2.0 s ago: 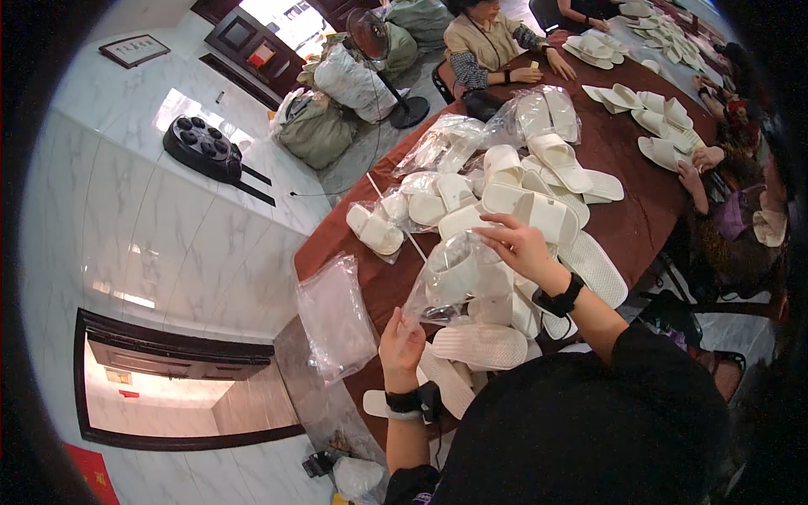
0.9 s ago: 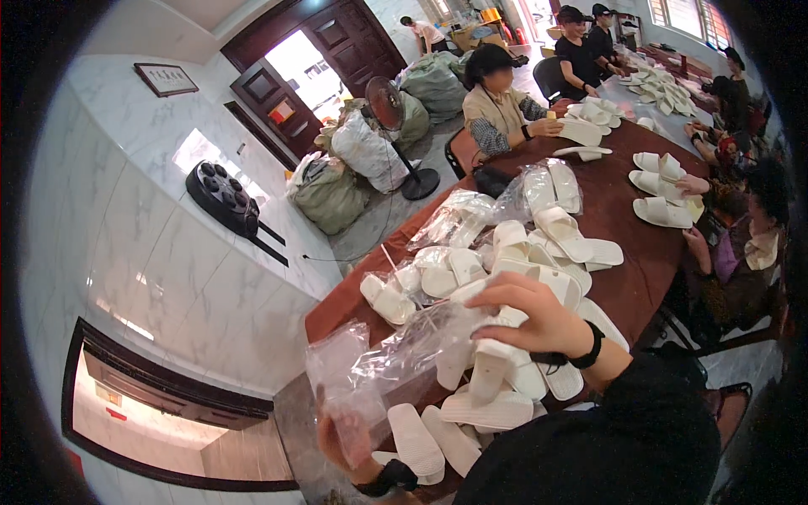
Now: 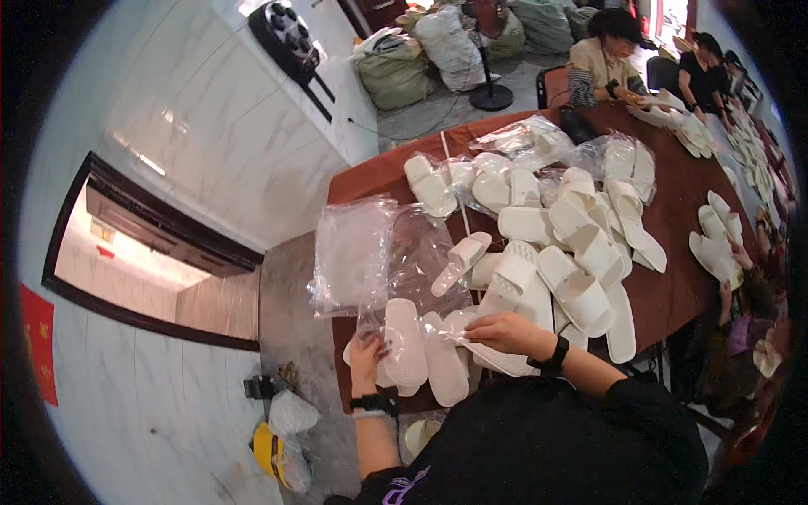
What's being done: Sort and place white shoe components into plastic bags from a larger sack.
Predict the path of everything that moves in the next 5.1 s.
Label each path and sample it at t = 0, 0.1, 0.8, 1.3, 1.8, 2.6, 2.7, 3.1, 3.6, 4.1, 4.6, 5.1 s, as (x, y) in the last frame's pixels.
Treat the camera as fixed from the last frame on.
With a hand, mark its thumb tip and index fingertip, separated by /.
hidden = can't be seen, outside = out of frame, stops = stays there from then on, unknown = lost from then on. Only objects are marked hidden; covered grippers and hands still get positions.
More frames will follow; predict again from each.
clear plastic bag: (410, 271) (404, 273) (361, 247) (367, 251) (351, 253) (360, 251) stops
clear plastic bag: (588, 159) (588, 159) (588, 159) (588, 159) (588, 159) (588, 159) (588, 159) (607, 150) (548, 141) (522, 242) (474, 282) (480, 272)
left hand: (375, 337)/(370, 326) (366, 324)/(359, 308) (323, 287)/(307, 272) (334, 297)/(321, 289) (378, 270)/(357, 254) (381, 295)/(371, 285) (405, 315)/(393, 300) (449, 369)/(432, 342) (454, 357)/(433, 329) (460, 282)/(435, 251) (382, 296)/(379, 286) (396, 313)/(400, 306)
right hand: (479, 340)/(470, 335) (470, 338)/(462, 332) (473, 333)/(465, 306) (503, 335)/(504, 305) (508, 329)/(505, 300) (607, 265)/(615, 251) (615, 243)/(622, 230) (586, 175)/(581, 169) (557, 167)/(551, 162) (599, 227)/(592, 215) (598, 245)/(598, 205) (533, 287)/(523, 282)

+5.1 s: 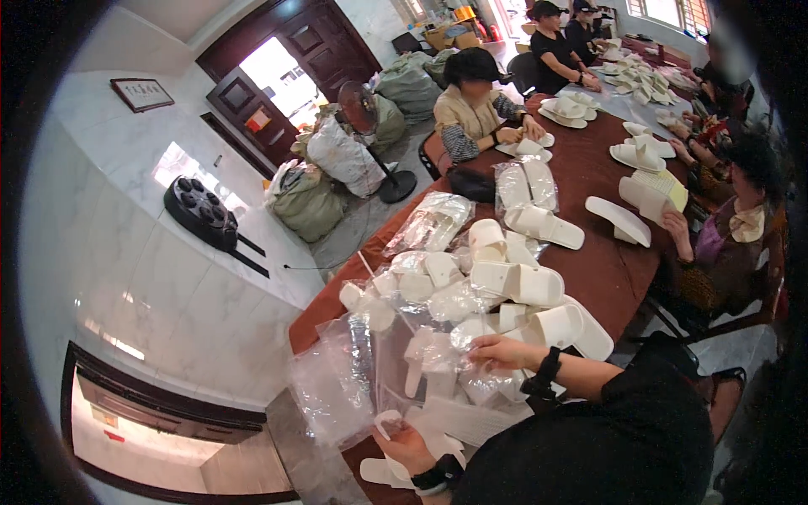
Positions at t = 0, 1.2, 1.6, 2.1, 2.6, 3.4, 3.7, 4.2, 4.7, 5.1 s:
clear plastic bag: (423, 366) (423, 363) (316, 389) (331, 389) (328, 392) stops
clear plastic bag: (374, 299) (374, 299) (374, 299) (374, 299) (374, 299) (374, 299) (376, 303) (378, 305) (352, 324) (382, 320)
white slipper: (366, 306) (366, 306) (366, 306) (366, 306) (366, 306) (366, 306) (366, 306) (371, 312) (367, 351) (383, 343)
white slipper: (386, 285) (386, 285) (386, 285) (386, 285) (386, 285) (386, 285) (386, 285) (389, 290) (391, 344) (408, 349)
left hand: (371, 429)/(373, 422) (369, 416)/(371, 416) (321, 443)/(323, 443) (335, 435)/(337, 436) (343, 439)/(338, 446) (378, 403)/(360, 397) (376, 402)/(356, 402) (380, 406)/(357, 410) (400, 360)/(355, 356) (397, 375)/(358, 365)
right hand: (474, 355)/(465, 354) (524, 320)/(514, 320) (522, 313)/(512, 314) (512, 308)/(505, 306) (412, 346)/(406, 342) (404, 334)/(402, 332) (407, 342)/(404, 341) (401, 340)/(400, 339) (352, 293)/(339, 288) (353, 257)/(331, 241)

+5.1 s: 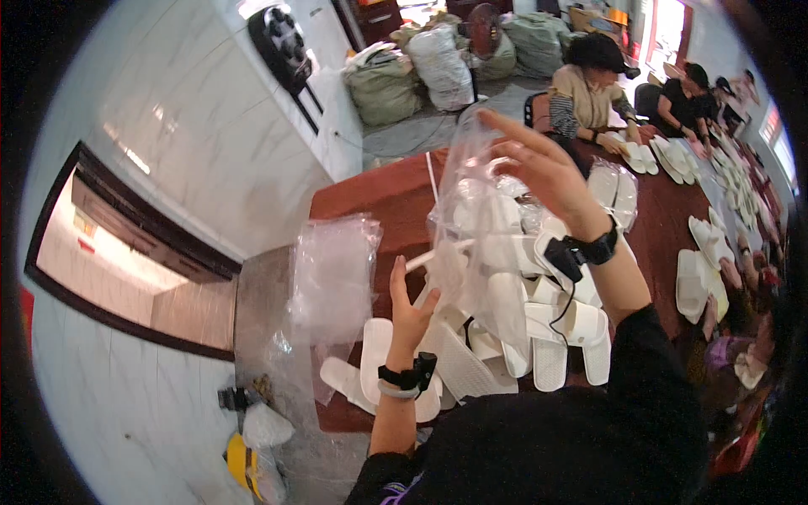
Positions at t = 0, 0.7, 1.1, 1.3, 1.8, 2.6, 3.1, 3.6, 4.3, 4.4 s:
clear plastic bag: (316, 347) (308, 333) (306, 293) (323, 284) (272, 290) hidden hidden hidden hidden hidden
clear plastic bag: (473, 227) (449, 232) (435, 241) (389, 271) (343, 260) (333, 279) stops
clear plastic bag: (482, 210) (482, 210) (482, 210) (482, 210) (482, 210) (482, 210) (482, 210) (466, 217) (464, 190) (464, 192)
white slipper: (473, 208) (473, 208) (473, 208) (473, 208) (473, 208) (473, 208) (473, 208) (460, 213) (450, 200) (452, 209)
left hand: (436, 291)/(399, 260) (361, 325)/(351, 317) (329, 263)/(328, 260) (359, 266)/(346, 262) (336, 298)/(335, 269) (313, 315)/(312, 311) (302, 319)/(296, 327) (363, 390)/(333, 383) (387, 305)/(345, 277) (394, 295)/(349, 262)
right hand: (513, 147)/(485, 117) (396, 202)/(374, 164) (383, 219)/(369, 181) (348, 262)/(328, 222) (324, 302)/(305, 279) (481, 303)/(472, 287) (506, 259)/(506, 243) (414, 237)/(420, 232) (523, 161)/(500, 161) (531, 153)/(503, 153)

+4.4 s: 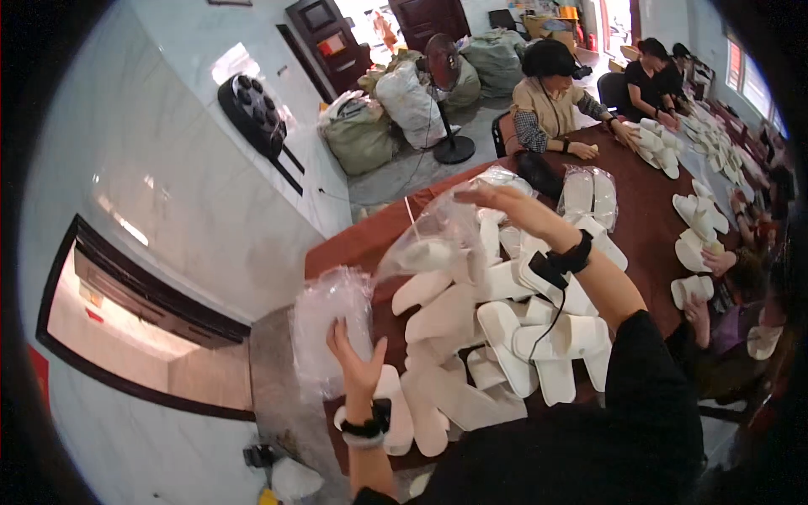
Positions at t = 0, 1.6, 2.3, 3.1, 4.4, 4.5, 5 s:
clear plastic bag: (436, 237) (337, 346) (294, 309) (326, 337) (335, 337) stops
clear plastic bag: (514, 239) (514, 239) (514, 239) (514, 239) (545, 223) (542, 209) (546, 237)
white slipper: hidden hidden hidden (501, 247) (535, 230) (536, 215) (548, 227)
white slipper: hidden hidden hidden (532, 259) (548, 250) (549, 235) (532, 266)
left hand: (385, 343)/(339, 319) (348, 335)/(289, 311) (246, 327)/(238, 319) (349, 381)/(347, 373) (375, 397)/(366, 377) (377, 387)/(371, 368) (425, 348)/(404, 319)
right hand: (484, 191)/(460, 196) (446, 361)/(404, 343) (519, 295)/(497, 271) (555, 302)/(540, 293) (566, 220)/(565, 222) (559, 202)/(557, 202) (538, 150)/(534, 148)

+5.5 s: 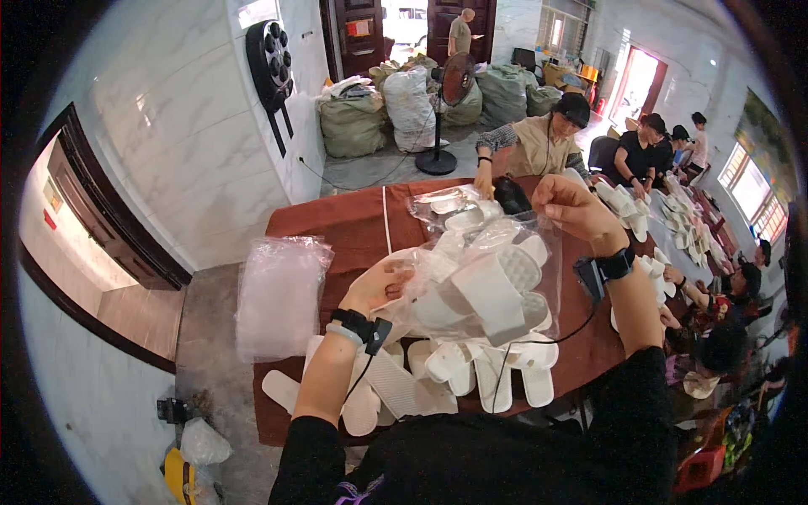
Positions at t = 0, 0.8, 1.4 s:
clear plastic bag: (480, 278) (489, 246) (452, 251)
white slipper: (448, 303) (458, 270) (426, 283)
left hand: (401, 266)/(401, 259) (435, 312)/(403, 273) (393, 296)/(389, 279)
right hand: (543, 212)/(544, 204) (518, 159)/(519, 152) (532, 168)/(537, 170)

